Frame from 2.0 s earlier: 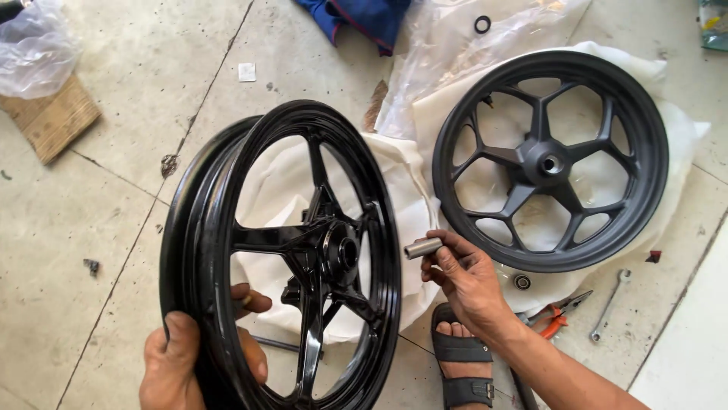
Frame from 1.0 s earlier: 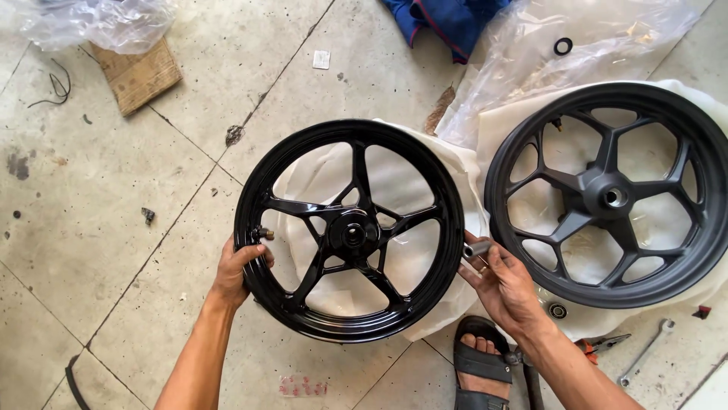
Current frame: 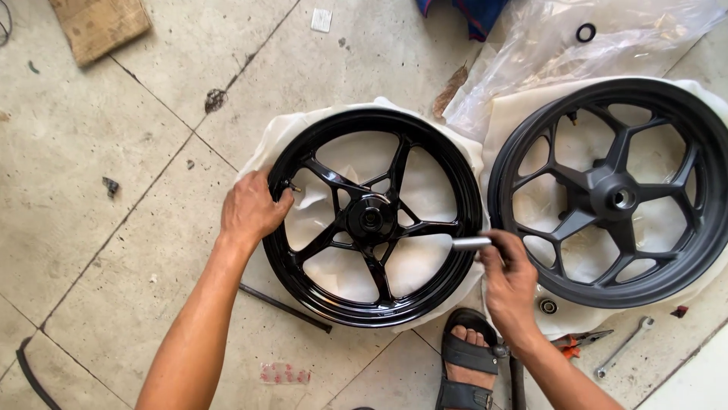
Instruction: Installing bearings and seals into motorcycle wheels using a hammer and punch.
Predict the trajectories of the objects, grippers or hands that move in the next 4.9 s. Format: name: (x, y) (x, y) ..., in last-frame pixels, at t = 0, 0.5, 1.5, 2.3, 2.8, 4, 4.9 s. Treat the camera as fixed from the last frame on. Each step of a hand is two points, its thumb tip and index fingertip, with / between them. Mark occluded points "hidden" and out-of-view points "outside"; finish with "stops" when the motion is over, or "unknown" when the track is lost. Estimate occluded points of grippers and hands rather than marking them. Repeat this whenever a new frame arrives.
steel bearing spacer tube: (472, 241) (378, 223) (368, 221) (374, 227) hidden hidden hidden
left hand: (285, 191)/(268, 168) (270, 192)/(255, 181) (287, 202)/(282, 194) (357, 228)/(367, 226) (373, 217)/(371, 225) (366, 247)/(362, 213) (370, 242)/(363, 218)
right hand: (483, 248)/(478, 235) (389, 228)/(381, 214) (386, 224)/(378, 212) (485, 277)/(484, 269) (475, 277)/(476, 268) (493, 298)/(493, 286) (515, 305)/(516, 296)

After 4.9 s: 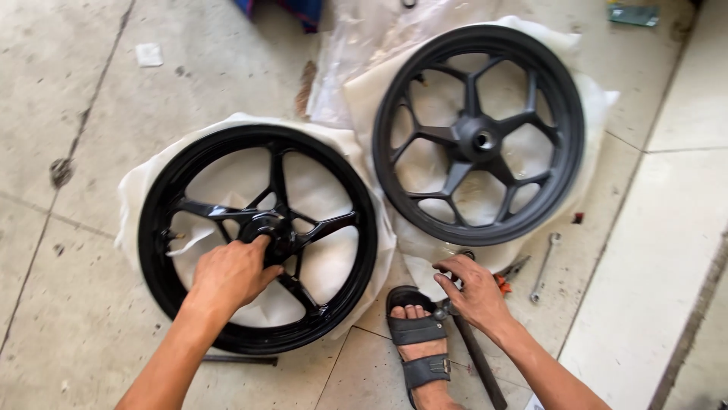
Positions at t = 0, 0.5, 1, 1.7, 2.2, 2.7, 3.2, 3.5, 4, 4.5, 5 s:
steel bearing spacer tube: hidden hidden hidden (229, 245) (248, 245) (247, 241) (249, 242) stops
left hand: (272, 272)/(259, 248) (257, 278)/(246, 247) (249, 279)/(245, 242) (242, 254)/(242, 233) (250, 253)/(252, 235) (242, 248)/(241, 243) (239, 243)/(239, 245) (244, 247)/(236, 245) (242, 247)/(239, 241) (251, 243)/(245, 245) (248, 241)/(241, 242)
right hand: (435, 275)/(434, 265) (430, 282)/(429, 269) (429, 282)/(426, 269) (427, 284)/(430, 271) (426, 284)/(428, 272) (426, 285)/(429, 272) (427, 285)/(429, 272) (430, 287)/(429, 275) (430, 289)/(429, 277) stops

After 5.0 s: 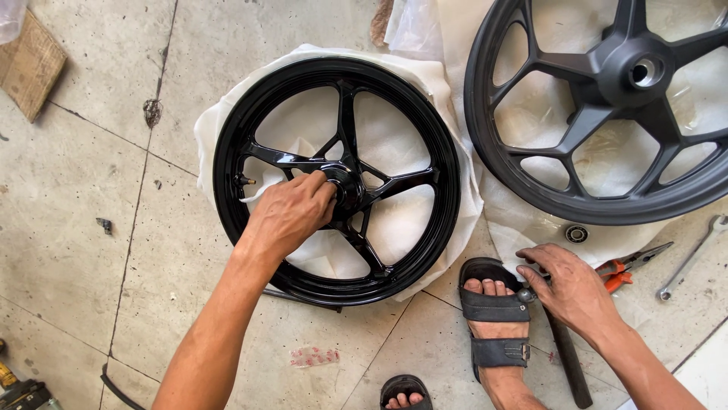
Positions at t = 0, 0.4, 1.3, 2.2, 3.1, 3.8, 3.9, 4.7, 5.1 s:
steel bearing spacer tube: (330, 199) (329, 201) (325, 202) (424, 300) (436, 305) (442, 314) (442, 316) (452, 317) (467, 323)
left hand: (327, 192)/(320, 192) (313, 218)/(317, 202) (320, 211)/(318, 194) (415, 312)/(416, 288) (426, 317)/(422, 296) (430, 323)/(427, 305) (430, 325)/(426, 307) (439, 328)/(437, 307) (453, 332)/(458, 313)
right hand: (522, 271)/(524, 256) (524, 270)/(526, 256) (522, 272)/(523, 257) (449, 313)/(443, 291) (457, 324)/(455, 303) (460, 333)/(459, 312) (460, 332)/(458, 313) (474, 336)/(479, 331) (485, 338)/(493, 333)

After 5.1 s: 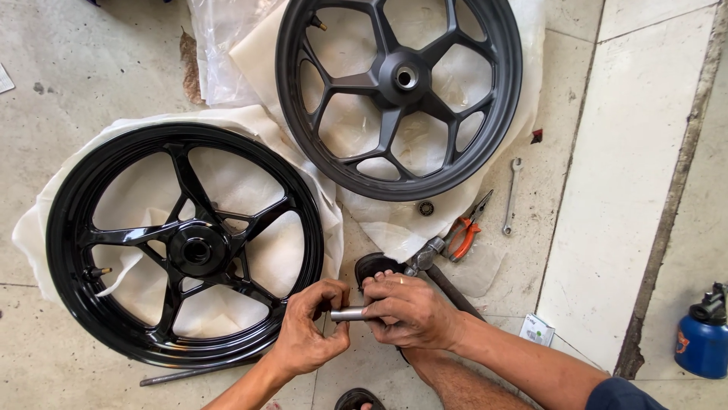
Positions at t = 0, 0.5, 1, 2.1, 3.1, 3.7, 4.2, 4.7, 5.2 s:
steel bearing spacer tube: (350, 314) (355, 317) (351, 316) (300, 270) (315, 283) (256, 283) outside outside hidden
left hand: (345, 329)/(339, 310) (348, 330)/(342, 310) (344, 331)/(336, 314) (299, 284)/(285, 267) (317, 290)/(301, 276) (263, 303)/(245, 281) outside outside unknown
right hand: (372, 320)/(368, 312) (375, 329)/(372, 311) (372, 330)/(368, 310) (368, 301)/(366, 285) (366, 297)/(363, 285) (371, 261)/(362, 261) unknown

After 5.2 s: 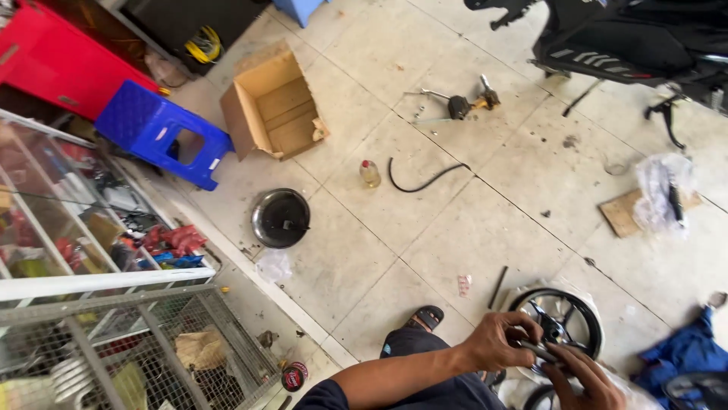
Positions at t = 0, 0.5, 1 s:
steel bearing spacer tube: (538, 351) (496, 371) (546, 379)
left hand: (529, 363)/(537, 347) (492, 379)/(499, 362) (536, 384)/(546, 374)
right hand: (546, 375)/(554, 355) (511, 390)/(513, 362) (549, 394)/(552, 368)

